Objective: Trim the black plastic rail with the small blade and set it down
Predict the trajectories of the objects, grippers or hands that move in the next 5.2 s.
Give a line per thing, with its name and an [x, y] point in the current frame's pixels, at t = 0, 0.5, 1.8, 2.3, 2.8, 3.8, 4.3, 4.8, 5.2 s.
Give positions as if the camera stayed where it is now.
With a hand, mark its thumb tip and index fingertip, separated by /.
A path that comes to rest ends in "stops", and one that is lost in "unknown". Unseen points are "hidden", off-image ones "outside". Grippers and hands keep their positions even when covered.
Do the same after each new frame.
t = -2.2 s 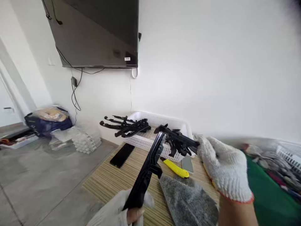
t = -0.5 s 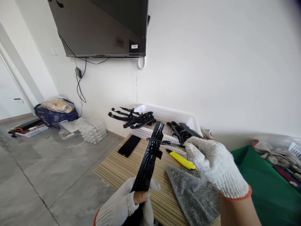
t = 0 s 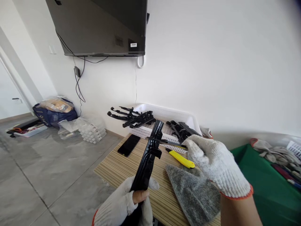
long black plastic rail: [144, 173] [143, 171] [157, 161] [149, 159] [148, 158] stops
black caliper: [179, 145] hidden [200, 132] [192, 134] [187, 137] [185, 138] [178, 140] [180, 142] [179, 139]
left hand: [149, 189]/[153, 186] [149, 185]/[153, 182] [153, 190]/[155, 176] [142, 189]/[144, 174] [135, 188]/[138, 182] [141, 192]/[144, 172] [140, 185]/[143, 176] [139, 192]/[142, 173] [143, 187]/[147, 179]

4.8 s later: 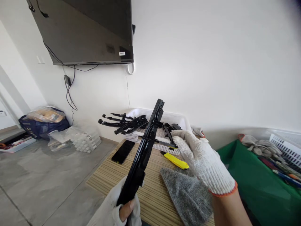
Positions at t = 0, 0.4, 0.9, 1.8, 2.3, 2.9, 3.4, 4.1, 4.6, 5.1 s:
long black plastic rail: [140, 163] [140, 163] [138, 162] [147, 160] [149, 155] [146, 155] [137, 155] [139, 151] stops
black caliper: [169, 145] [168, 142] [169, 144] [169, 146] [177, 141] [170, 147] [163, 149] [160, 155] [160, 155] [163, 154]
left hand: [133, 201]/[136, 180] [136, 195]/[141, 185] [135, 191]/[138, 185] [151, 177]/[151, 172] [149, 176]/[148, 180] [145, 179]/[147, 174] [140, 171]/[141, 167] [140, 172]/[141, 166] [140, 171]/[140, 174] [139, 172]/[139, 165]

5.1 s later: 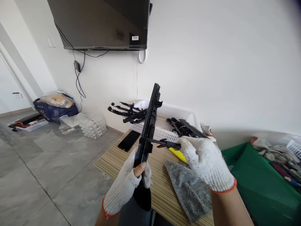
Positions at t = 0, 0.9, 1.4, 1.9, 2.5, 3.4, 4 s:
long black plastic rail: [146, 138] [146, 138] [140, 138] [153, 139] [159, 140] [152, 135] [154, 134]
black caliper: [172, 145] [165, 148] [166, 143] [149, 161] [162, 147] [174, 144] [171, 145]
left hand: [147, 160]/[146, 154] [147, 160]/[146, 159] [143, 156]/[142, 160] [152, 179]/[152, 179] [157, 210]/[160, 167] [147, 167]/[155, 160] [149, 165]/[157, 161]
right hand: [179, 139]/[181, 153] [171, 140]/[168, 139] [173, 138]/[167, 141] [147, 159]/[148, 146] [173, 148]/[161, 139] [181, 143]/[188, 160] [177, 145]/[177, 156]

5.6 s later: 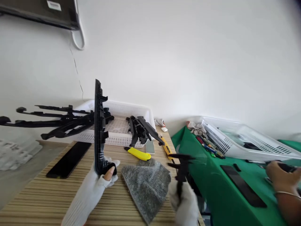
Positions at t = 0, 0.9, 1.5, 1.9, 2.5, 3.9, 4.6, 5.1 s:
long black plastic rail: [99, 129] [112, 145] [106, 154] [112, 152] [111, 149] [112, 151] [114, 151] [117, 151]
black caliper: [181, 178] [152, 180] [131, 182] [117, 174] [127, 174] [132, 173] [133, 174] [130, 172]
left hand: [118, 166]/[113, 164] [118, 180]/[118, 178] [107, 190]/[109, 197] [113, 196]/[112, 202] [111, 192]/[112, 189] [114, 198]/[116, 189] [114, 197]/[116, 189] [115, 199]/[116, 196]
right hand: [180, 183]/[178, 176] [160, 187]/[157, 199] [135, 186]/[141, 188] [122, 181]/[119, 174] [131, 172]/[137, 184] [127, 177]/[128, 175] stops

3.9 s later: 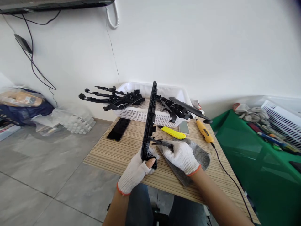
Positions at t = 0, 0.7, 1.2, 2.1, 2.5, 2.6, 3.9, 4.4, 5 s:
long black plastic rail: [149, 123] [150, 123] [153, 123] [152, 120] [151, 120] [151, 120] [156, 119] stops
left hand: [154, 157]/[153, 153] [155, 157]/[153, 153] [156, 159]/[154, 157] [153, 152]/[143, 136] [152, 153]/[144, 137] unknown
right hand: [163, 146]/[161, 145] [162, 144]/[164, 147] [162, 145]/[163, 146] [166, 144]/[164, 148] [168, 142]/[167, 147] [168, 142]/[168, 148] [171, 138]/[170, 147] [171, 137]/[172, 143] [170, 138]/[172, 146]

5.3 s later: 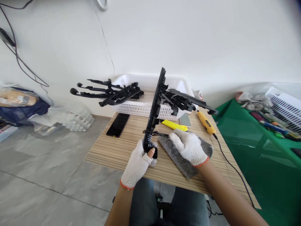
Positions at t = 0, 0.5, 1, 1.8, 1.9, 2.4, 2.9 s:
long black plastic rail: [154, 112] [152, 110] [140, 116] [109, 145] [100, 139] [130, 146] [151, 141]
black caliper: [165, 135] [151, 142] [153, 143] [175, 171] [180, 154] [181, 150] [181, 150]
left hand: [155, 147]/[153, 144] [151, 151]/[149, 140] [149, 145]/[148, 139] [132, 159]/[136, 144] [131, 158]/[132, 143] [159, 162]/[157, 153] [144, 175]/[155, 160]
right hand: [171, 133]/[172, 140] [150, 146]/[154, 141] [152, 150]/[158, 147] [180, 178]/[170, 168] [181, 158]/[176, 150] [167, 191]/[161, 161] [166, 157]/[163, 147]

